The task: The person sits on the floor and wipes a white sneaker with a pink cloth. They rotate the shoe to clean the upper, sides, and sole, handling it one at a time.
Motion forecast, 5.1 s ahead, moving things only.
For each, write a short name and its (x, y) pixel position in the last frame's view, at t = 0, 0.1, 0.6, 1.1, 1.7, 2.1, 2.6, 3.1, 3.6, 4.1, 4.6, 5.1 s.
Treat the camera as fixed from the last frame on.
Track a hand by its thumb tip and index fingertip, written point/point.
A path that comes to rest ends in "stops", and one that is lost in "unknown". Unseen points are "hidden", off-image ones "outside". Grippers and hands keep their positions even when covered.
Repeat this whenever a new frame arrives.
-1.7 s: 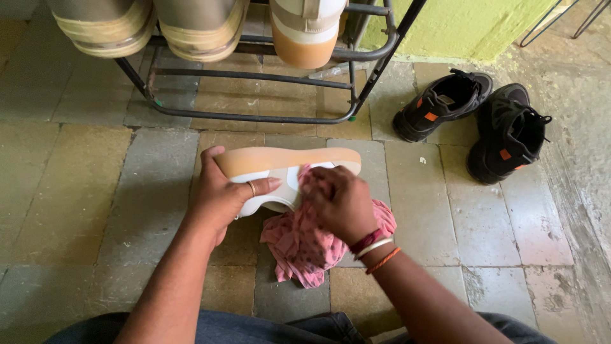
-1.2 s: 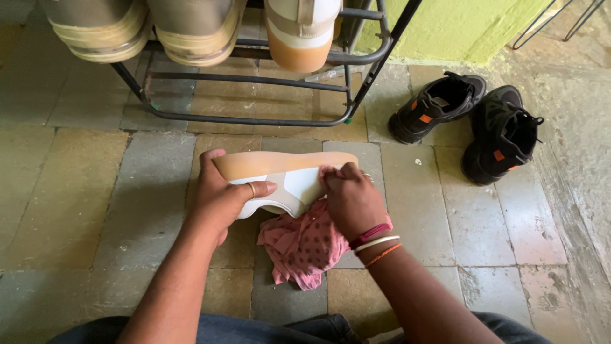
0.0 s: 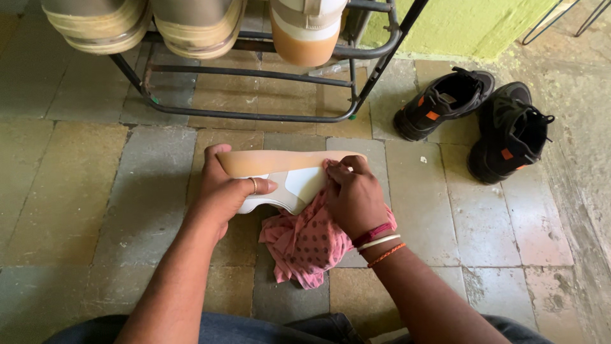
white sneaker with tan sole: (289, 179) (290, 179) (287, 172) (289, 178) (291, 172) (292, 168) (298, 173) (297, 165) (293, 173) (293, 180) (294, 180) (289, 180)
pink polka-dot cloth: (307, 239) (309, 239) (306, 241) (308, 239) (321, 227) (326, 226) (328, 227) (327, 222) (318, 231) (313, 239) stops
left hand: (270, 187)/(231, 147) (270, 187)/(231, 147) (268, 186)/(231, 149) (264, 184)/(226, 154) (256, 172)/(237, 158) (252, 166)/(236, 152) (262, 174)/(254, 164) (261, 168)/(255, 157) (269, 170)/(237, 150) (280, 184)/(243, 157) (271, 165)/(247, 151) (256, 148)/(252, 152)
right hand: (330, 175)/(326, 164) (327, 176)/(324, 163) (296, 208)/(281, 183) (331, 184)/(324, 161) (376, 163)/(369, 152) (388, 159)/(387, 144) (390, 170)/(380, 157) (384, 162)/(378, 152) (366, 158)/(371, 140) (300, 189)/(305, 168) (313, 178)/(317, 165) (301, 188)/(299, 166)

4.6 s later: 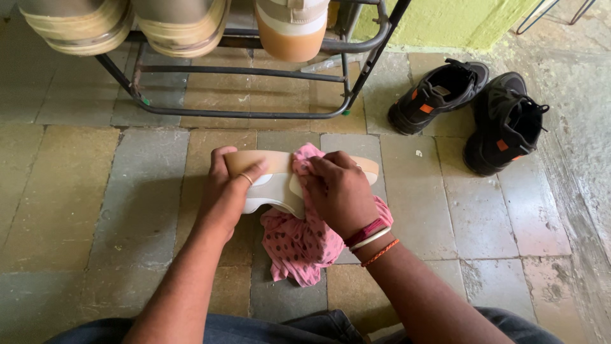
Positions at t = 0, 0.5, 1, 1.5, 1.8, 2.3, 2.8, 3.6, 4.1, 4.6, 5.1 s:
white sneaker with tan sole: (286, 178) (281, 178) (312, 172) (294, 178) (315, 170) (294, 170) (282, 156) (297, 147) (288, 156) (278, 141) (278, 164)
pink polka-dot cloth: (305, 236) (302, 239) (293, 255) (300, 242) (293, 255) (303, 238) (307, 233) (283, 246) (280, 246) (268, 237) (295, 234)
left hand: (261, 162)/(237, 149) (245, 146)/(242, 151) (261, 152)/(263, 157) (256, 150)/(260, 157) (265, 151)/(263, 164) (270, 167)/(249, 149) (288, 172)/(255, 139) (300, 182)/(290, 123) (286, 184)/(289, 126) (258, 181)/(269, 110) (228, 170)/(236, 99)
right hand: (304, 175)/(308, 161) (292, 185)/(289, 163) (267, 212)/(253, 190) (295, 184)/(288, 170) (275, 211)/(257, 188) (304, 178)/(303, 167) (312, 173)/(315, 160) (299, 161)/(297, 140) (296, 159)/(291, 130) (284, 191)/(264, 176) (335, 151)/(330, 138)

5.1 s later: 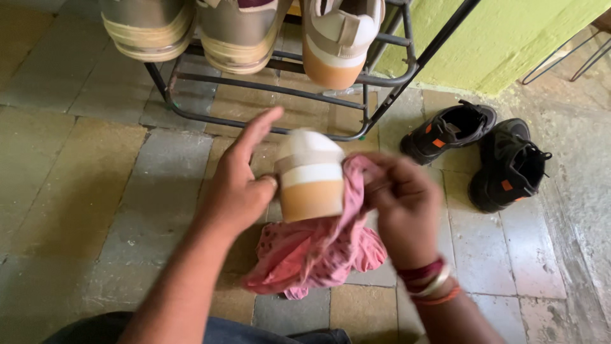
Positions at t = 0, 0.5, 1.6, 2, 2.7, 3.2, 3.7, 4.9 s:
white sneaker with tan sole: (310, 177) (312, 150) (312, 154) (303, 151) (308, 150) (312, 154) (309, 153) (303, 155)
pink polka-dot cloth: (320, 244) (315, 238) (305, 238) (302, 239) (314, 236) (310, 238) (304, 237) (304, 239)
left hand: (263, 178)/(280, 115) (338, 181)/(298, 130) (319, 193)/(295, 131) (309, 184)/(282, 128) (325, 199)/(288, 129) (321, 213)/(296, 133) (314, 214)/(294, 132) (302, 204)/(283, 135)
right hand: (364, 170)/(359, 158) (347, 173)/(356, 159) (329, 187)/(325, 161) (306, 207)/(321, 167) (356, 184)/(356, 167) (322, 188)/(329, 164) (325, 189)/(331, 174) (321, 195)/(318, 172)

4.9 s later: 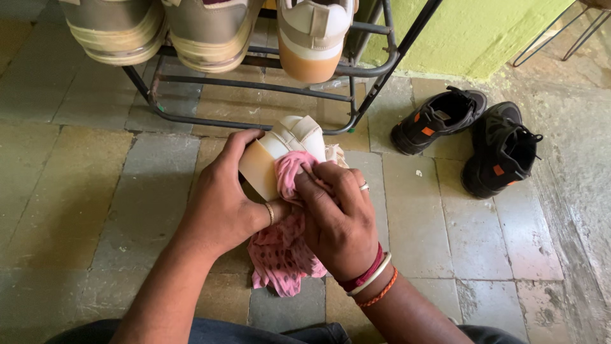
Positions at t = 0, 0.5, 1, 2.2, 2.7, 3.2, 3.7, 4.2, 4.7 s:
white sneaker with tan sole: (284, 155) (261, 149) (253, 167) (300, 188) stops
pink polka-dot cloth: (286, 239) (287, 238) (288, 243) (293, 247) (298, 249) (294, 250) (304, 242) (297, 249) (308, 240)
left hand: (286, 204)/(264, 136) (265, 180)/(237, 134) (263, 180)/(234, 158) (279, 193)/(267, 171) (282, 207)/(274, 175) (281, 198)/(271, 180) (285, 196)/(275, 177) (288, 199)/(273, 177) (291, 198)/(274, 177)
right hand: (303, 194)/(297, 172) (295, 202)/(292, 189) (288, 198)/(292, 187) (307, 192)/(307, 181) (325, 183)/(325, 180) (300, 209)/(297, 195) (344, 178)/(345, 182) (317, 190)/(309, 183) (336, 178)/(334, 166)

